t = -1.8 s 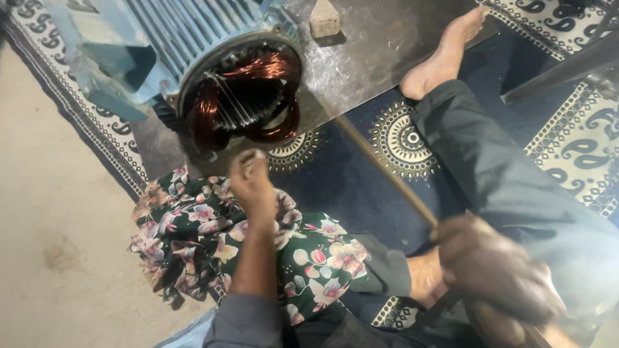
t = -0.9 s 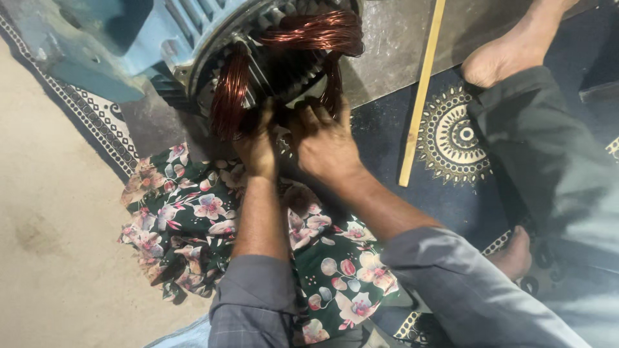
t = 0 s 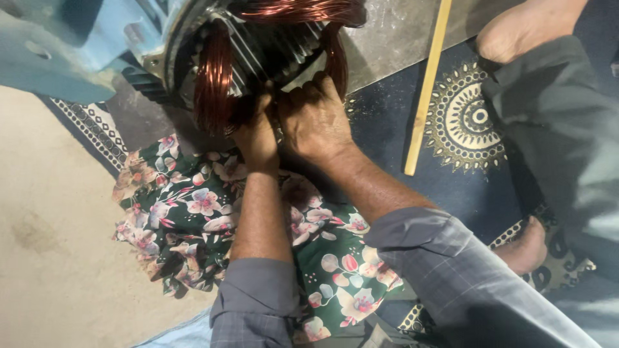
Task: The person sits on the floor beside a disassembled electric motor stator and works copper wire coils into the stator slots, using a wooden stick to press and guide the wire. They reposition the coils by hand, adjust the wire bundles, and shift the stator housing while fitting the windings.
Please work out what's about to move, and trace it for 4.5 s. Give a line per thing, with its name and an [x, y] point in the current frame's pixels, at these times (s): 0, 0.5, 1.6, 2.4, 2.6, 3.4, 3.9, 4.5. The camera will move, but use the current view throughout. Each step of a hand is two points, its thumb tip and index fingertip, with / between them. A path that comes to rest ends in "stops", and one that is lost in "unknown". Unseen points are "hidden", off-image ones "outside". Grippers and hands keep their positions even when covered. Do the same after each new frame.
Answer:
left hand: [266, 96]/[259, 90] [262, 93]/[259, 90] [264, 95]/[255, 83] [263, 92]/[265, 88] [266, 91]/[266, 82] [270, 90]/[275, 87] [262, 88]/[267, 87] [268, 90]/[267, 89]
right hand: [283, 116]/[283, 105] [283, 114]/[280, 100] [275, 108]/[277, 98] [281, 110]/[284, 103] [285, 112]/[277, 92] [287, 113]/[280, 96] [287, 111]/[282, 97] [285, 108]/[284, 102]

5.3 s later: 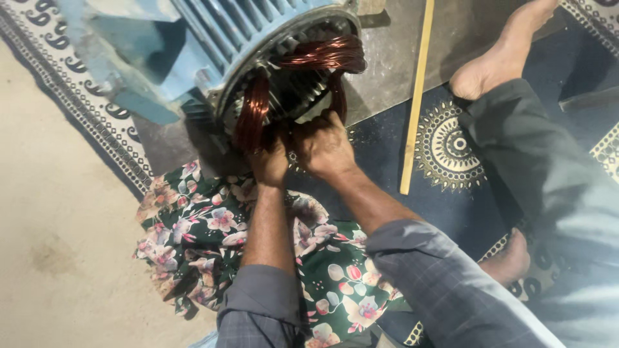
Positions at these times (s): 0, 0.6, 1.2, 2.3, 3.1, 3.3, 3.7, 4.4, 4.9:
copper wire coil: [330, 112] [332, 119] [335, 122] [327, 124] [321, 124] [319, 129] [321, 124] [323, 120] [324, 111]
left hand: [278, 120]/[271, 114] [280, 140]/[274, 124] [285, 138]/[278, 125] [283, 138]/[273, 130] [296, 131]/[284, 121] [294, 134]/[282, 126] [283, 127]/[272, 125] [348, 164]/[325, 136] [358, 124]/[324, 100]
right hand: [291, 136]/[293, 133] [303, 152]/[283, 121] [297, 148]/[290, 137] [299, 156]/[294, 145] [331, 147]/[321, 129] [332, 144]/[326, 133] [330, 196]/[333, 167] [391, 198]/[401, 182] [388, 201]/[402, 179]

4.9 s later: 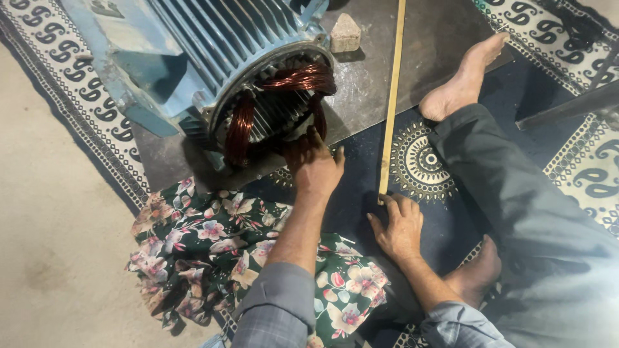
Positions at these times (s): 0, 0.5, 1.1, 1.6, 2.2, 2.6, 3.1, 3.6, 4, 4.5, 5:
left hand: [340, 147]/[309, 126] [331, 133]/[312, 137] [318, 164]/[305, 146] [330, 173]/[303, 139] [331, 160]/[300, 132] [326, 159]/[301, 135] [323, 158]/[301, 133] [325, 154]/[302, 131] [321, 152]/[303, 131] [292, 162]/[284, 160] [294, 158]/[283, 158]
right hand: [371, 217]/[382, 196] [374, 221]/[383, 198] [351, 184]/[356, 172] [321, 147]/[319, 143] [322, 152]/[321, 146] [322, 150]/[321, 144] [324, 147]/[325, 145] [326, 145]/[322, 142] [322, 143]/[315, 140] [331, 178]/[342, 168] [316, 141]/[324, 135]

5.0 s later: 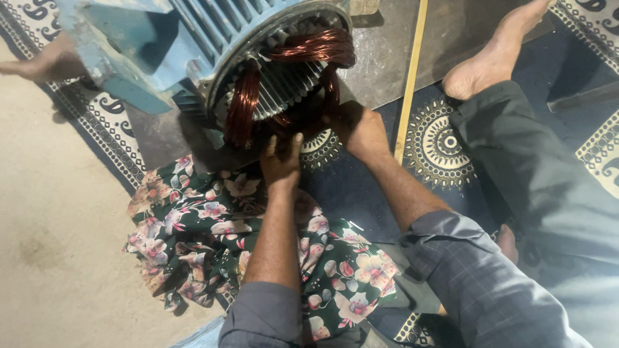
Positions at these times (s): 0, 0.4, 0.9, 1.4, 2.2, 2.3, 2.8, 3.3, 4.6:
left hand: [300, 136]/[288, 135] [302, 135]/[293, 137] [303, 134]/[298, 134] [304, 135]/[297, 138] [294, 131]/[284, 126] [294, 132]/[281, 126] [298, 131]/[284, 122] [300, 126]/[288, 121] [311, 141]/[297, 123]
right hand: [325, 118]/[334, 111] [325, 110]/[335, 94] [324, 105]/[337, 101] [323, 107]/[328, 96] [322, 108]/[327, 93] [322, 108]/[324, 94] [327, 109]/[328, 100] [328, 108]/[326, 97] [336, 127]/[327, 119]

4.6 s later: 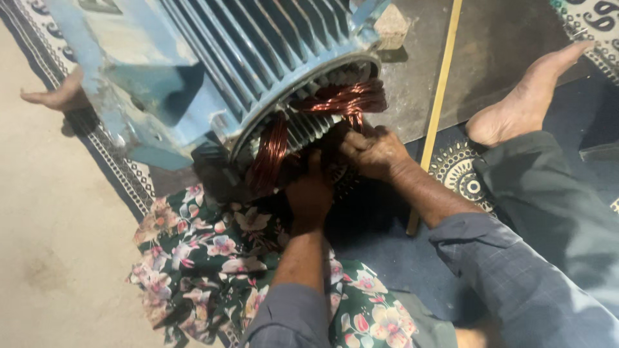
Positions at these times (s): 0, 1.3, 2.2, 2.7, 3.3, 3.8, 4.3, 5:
copper wire coil: [334, 143] [329, 140] [334, 131] [334, 134] [337, 141] [332, 141] [334, 146] [340, 148]
left hand: [327, 168]/[314, 149] [326, 165]/[315, 141] [332, 151]/[312, 135] [334, 152]/[312, 134] [338, 186]/[323, 145] [327, 170]/[307, 163] [316, 156]/[296, 154] [325, 166]/[306, 165]
right hand: [355, 156]/[346, 148] [342, 168]/[329, 146] [352, 153]/[345, 148] [350, 158]/[331, 139] [353, 227]/[348, 189] [360, 246]/[363, 233] [351, 135]/[369, 133] [356, 223]/[365, 209]

